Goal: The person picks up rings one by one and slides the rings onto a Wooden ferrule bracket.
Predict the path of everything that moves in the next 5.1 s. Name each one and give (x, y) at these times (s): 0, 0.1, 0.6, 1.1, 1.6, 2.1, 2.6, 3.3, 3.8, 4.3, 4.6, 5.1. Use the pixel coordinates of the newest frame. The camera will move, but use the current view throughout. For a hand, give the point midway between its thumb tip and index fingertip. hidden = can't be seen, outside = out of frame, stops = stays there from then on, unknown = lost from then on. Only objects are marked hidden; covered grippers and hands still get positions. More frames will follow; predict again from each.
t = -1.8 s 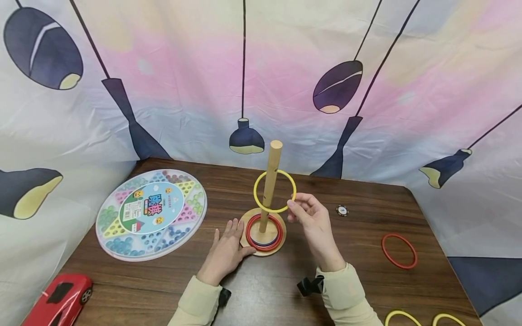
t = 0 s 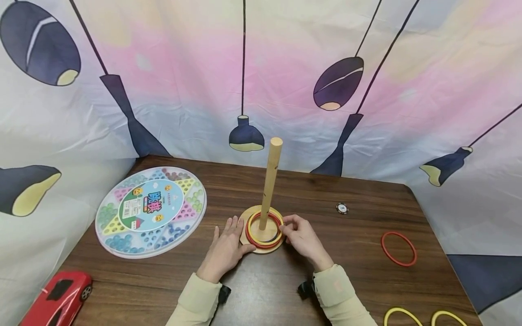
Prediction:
right hand: (274, 226) (275, 227) (274, 229) (272, 228) (272, 229) (277, 229) (289, 233) (323, 274) (336, 306) (337, 313) (332, 315) (332, 322)

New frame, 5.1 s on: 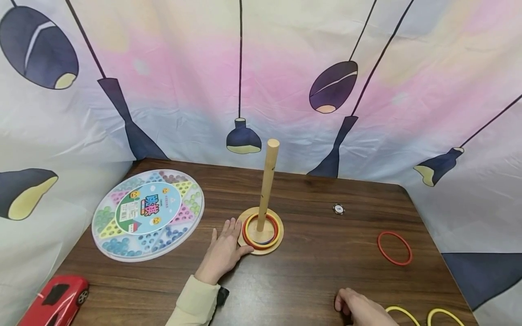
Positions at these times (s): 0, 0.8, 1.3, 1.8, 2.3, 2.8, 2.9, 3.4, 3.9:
yellow plastic ring: (402, 317) (402, 317) hidden hidden hidden (374, 302) (375, 299) (376, 288) (364, 279)
right hand: (330, 322) outside (353, 311) (369, 311) (367, 308) (360, 303) (364, 298) (368, 290) (369, 275)

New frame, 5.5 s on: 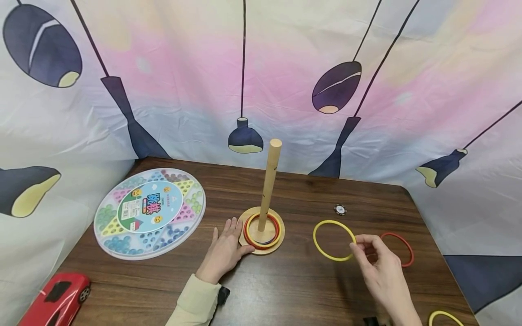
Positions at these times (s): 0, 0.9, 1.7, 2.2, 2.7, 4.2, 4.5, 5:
yellow plastic ring: (334, 240) (334, 222) (327, 215) (320, 207) (306, 197) (290, 177) (289, 178) (287, 173)
right hand: (347, 243) (348, 229) (340, 218) (334, 210) (322, 201) (307, 191) (304, 191) (302, 186)

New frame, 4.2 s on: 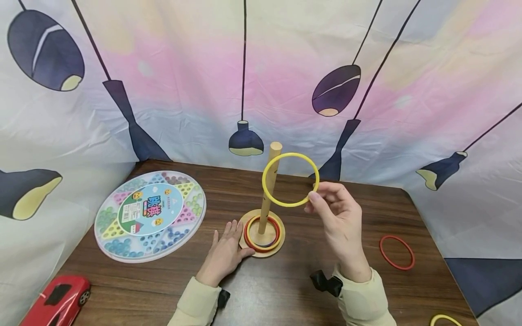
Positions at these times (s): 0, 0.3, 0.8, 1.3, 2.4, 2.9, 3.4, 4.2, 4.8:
yellow plastic ring: (290, 179) (289, 180) (287, 175) (288, 168) (283, 169) (280, 194) (271, 211) (266, 230) (264, 232)
right hand: (307, 193) (304, 193) (303, 189) (304, 183) (295, 184) (291, 204) (281, 217) (275, 231) (273, 231)

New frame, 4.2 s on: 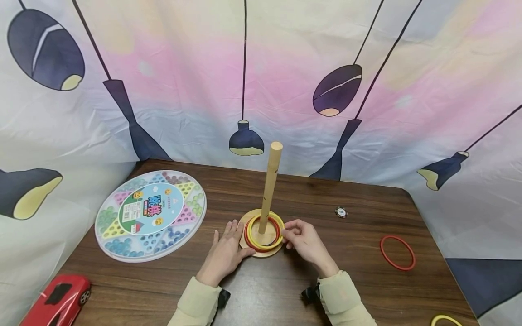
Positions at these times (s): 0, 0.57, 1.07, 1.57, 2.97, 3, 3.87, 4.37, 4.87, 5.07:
right hand: (276, 231) (273, 231) (273, 232) (290, 232) unknown

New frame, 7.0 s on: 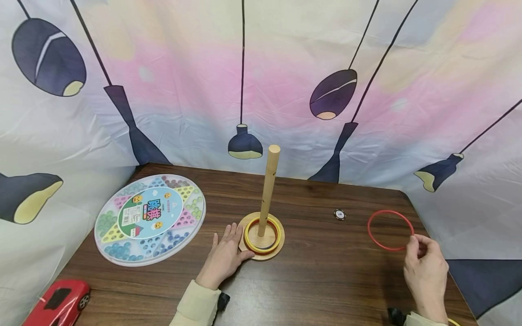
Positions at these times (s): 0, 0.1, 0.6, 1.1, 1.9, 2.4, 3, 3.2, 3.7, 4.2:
red plastic ring: (391, 230) (389, 229) (372, 223) (354, 220) (335, 210) (302, 204) (281, 193) (280, 189) (274, 174) (274, 167)
right hand: (410, 239) (407, 237) (390, 230) (370, 227) (350, 215) (321, 208) (300, 202) (297, 200) (290, 190) (287, 186)

